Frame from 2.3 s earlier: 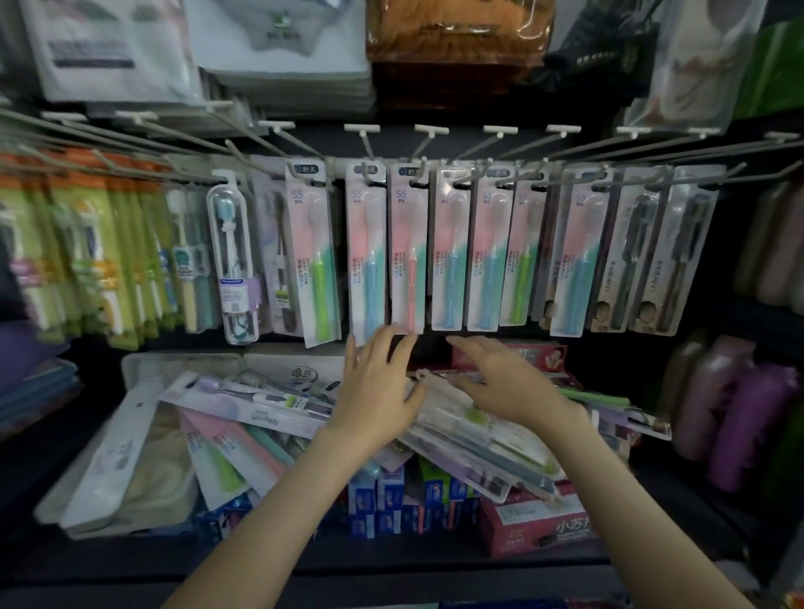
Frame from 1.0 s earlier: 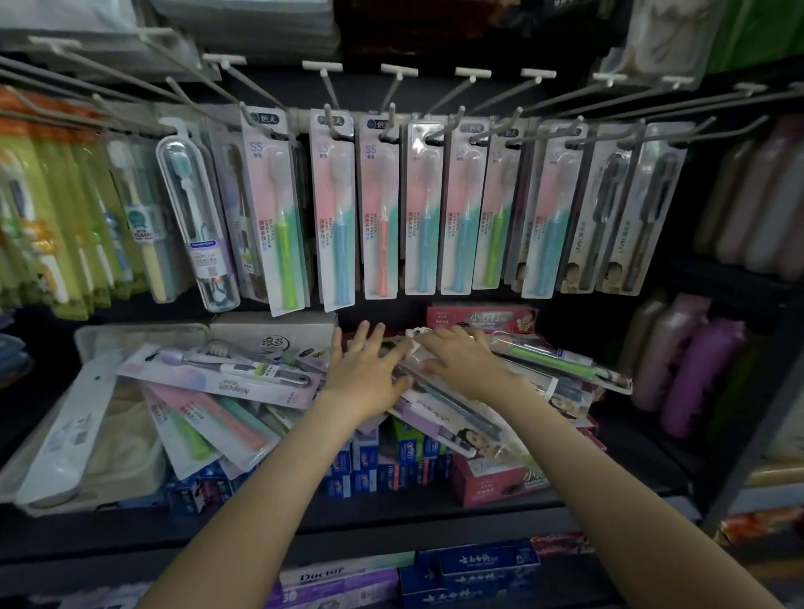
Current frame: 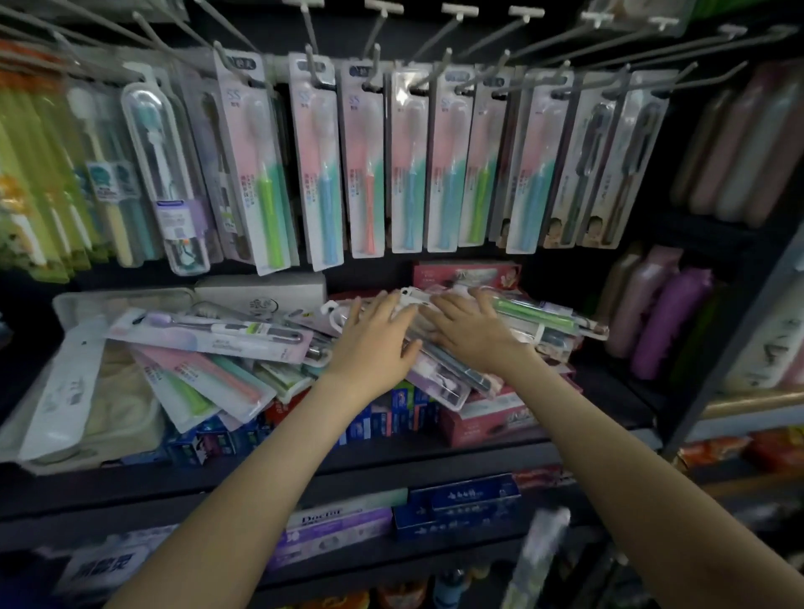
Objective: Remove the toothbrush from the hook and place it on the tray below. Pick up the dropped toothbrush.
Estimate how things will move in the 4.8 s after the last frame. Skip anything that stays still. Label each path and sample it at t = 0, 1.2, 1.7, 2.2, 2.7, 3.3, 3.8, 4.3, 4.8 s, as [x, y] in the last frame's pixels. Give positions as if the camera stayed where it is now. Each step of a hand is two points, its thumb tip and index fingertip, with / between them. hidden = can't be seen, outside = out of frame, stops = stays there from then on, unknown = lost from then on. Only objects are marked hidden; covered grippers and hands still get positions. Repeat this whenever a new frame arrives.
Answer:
white toothbrush case with green label: [534, 561] [534, 561] [534, 561] [534, 561] [534, 561] [534, 561] outside outside outside
left hand: [421, 336]/[416, 297] [72, 277]/[54, 201] [156, 260]/[131, 190] [325, 394]/[304, 334] outside outside outside outside outside
right hand: [432, 334]/[423, 302] [157, 211]/[178, 147] [162, 199]/[182, 161] [323, 347]/[307, 309] outside outside outside outside outside

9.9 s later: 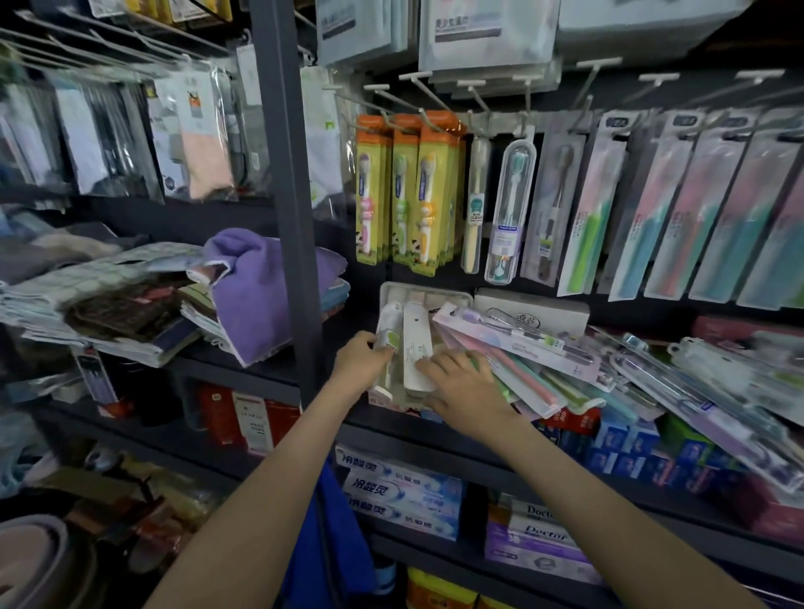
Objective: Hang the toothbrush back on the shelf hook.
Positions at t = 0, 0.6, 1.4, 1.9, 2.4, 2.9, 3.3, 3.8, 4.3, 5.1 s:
white toothbrush case with green label: [387, 349] [400, 326] hidden hidden hidden [445, 331] [445, 331] hidden hidden hidden
green toothbrush in pink and teal pack: [595, 205] [595, 205] [595, 205] [591, 209] [586, 211] [602, 210] [673, 233] outside outside outside
blue toothbrush in pink and teal pack: [744, 207] [744, 207] [744, 207] [744, 207] [744, 207] [744, 207] [744, 207] [744, 207] [790, 216] [797, 221]
left hand: [391, 345]/[381, 337] [408, 331]/[398, 318] [539, 206]/[495, 166] [525, 214]/[491, 162] [524, 223]/[531, 161] [558, 225]/[563, 162] [629, 236]/[620, 187] [770, 247]/[775, 206] outside/[772, 199] outside/[795, 222]
right hand: [427, 391]/[416, 354] [453, 369]/[437, 328] [586, 219]/[601, 166] [574, 220]/[600, 168] [576, 211]/[620, 170] [601, 217]/[626, 168] [672, 246]/[702, 180] outside outside outside

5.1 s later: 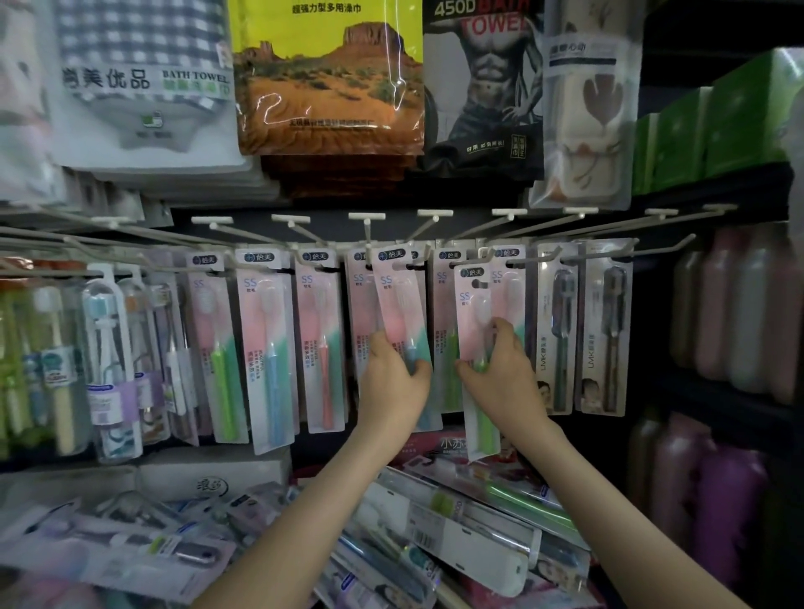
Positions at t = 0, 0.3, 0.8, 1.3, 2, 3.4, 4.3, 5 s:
green toothbrush in pink and teal pack: [477, 360] [469, 360] [429, 333] [413, 332] [482, 350] [421, 317] [401, 329] [401, 329]
blue toothbrush in pink and teal pack: [406, 337] [405, 337] [366, 346] [354, 350] [405, 342] [365, 324] stops
blue toothbrush in pink and teal pack: [510, 308] [510, 308] [510, 308] [510, 308] [510, 308] [510, 308] [491, 323] [468, 342]
left hand: [418, 355]/[395, 341] [420, 357]/[395, 332] [381, 370]/[357, 345] [366, 369]/[339, 344] [417, 356]/[378, 313] [354, 385]/[352, 326] [436, 365]/[415, 320] [430, 367]/[402, 307]
right hand: [458, 356]/[489, 313] [454, 362]/[478, 313] [429, 338]/[440, 285] [412, 339]/[432, 290] [478, 366]/[497, 319] [424, 326]/[459, 271] [483, 324]/[533, 286] [481, 363]/[486, 312]

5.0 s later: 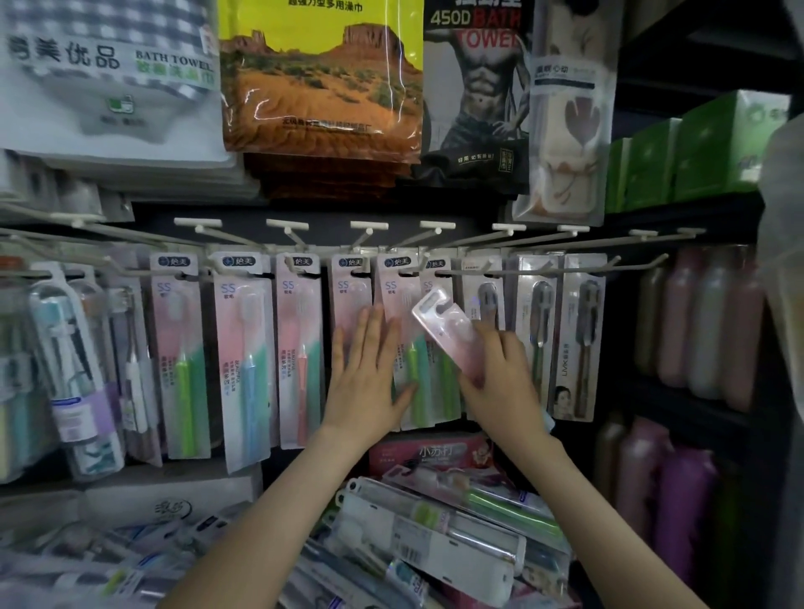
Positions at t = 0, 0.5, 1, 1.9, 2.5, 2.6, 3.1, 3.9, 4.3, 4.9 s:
blue toothbrush in pink and teal pack: [475, 358] [420, 329] [392, 348] [478, 376] [446, 345] [444, 340] [443, 345] [456, 343] [438, 340] [438, 340]
left hand: [415, 376]/[388, 316] [378, 382]/[362, 325] [367, 382]/[356, 329] [419, 367]/[388, 304] [400, 364]/[405, 305] [401, 365]/[406, 305] [390, 362]/[398, 306] [405, 375]/[404, 326] [401, 372]/[396, 324] [436, 375]/[446, 326]
right hand: [466, 372]/[471, 322] [399, 336]/[430, 286] [372, 325]/[413, 303] [461, 369]/[483, 331] [417, 323]/[451, 308] [418, 326]/[451, 307] [419, 362]/[464, 305] [435, 361]/[468, 303] [452, 347]/[477, 301] [488, 345]/[507, 318]

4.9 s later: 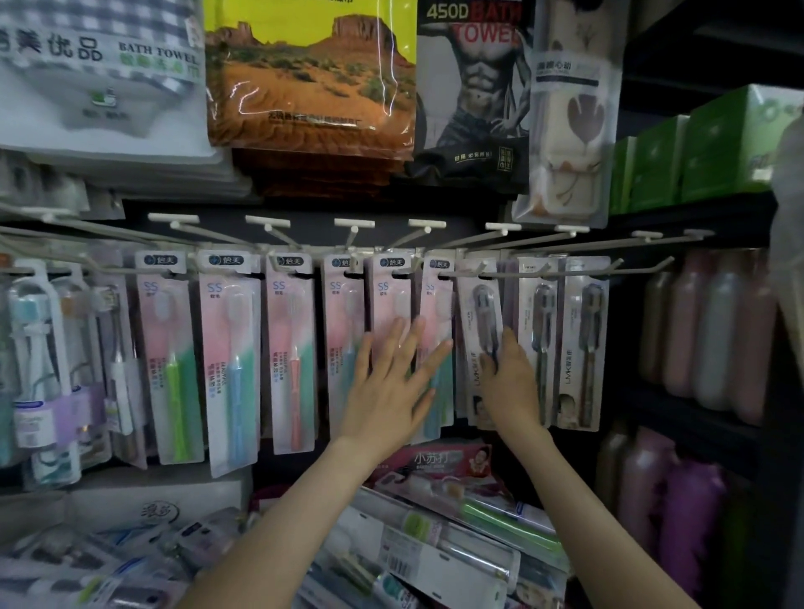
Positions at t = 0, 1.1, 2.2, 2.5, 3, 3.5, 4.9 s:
gray toothbrush in white card pack: [484, 339] [498, 394] [324, 518] [340, 525] stops
blue toothbrush in pink and teal pack: [230, 362] [230, 362] [230, 362] [230, 362] [231, 354] [222, 403] [439, 350]
left hand: [429, 380]/[441, 329] [480, 407]/[456, 354] [238, 495]/[238, 437] [245, 436]/[225, 380] [241, 370]/[214, 362] [252, 413]/[221, 412] [344, 367]/[342, 315]
right hand: [485, 350]/[506, 322] [508, 397]/[508, 390] [294, 519]/[298, 466] [293, 482]/[292, 440] [267, 397]/[263, 359] [235, 380]/[240, 348] [444, 345]/[461, 322]

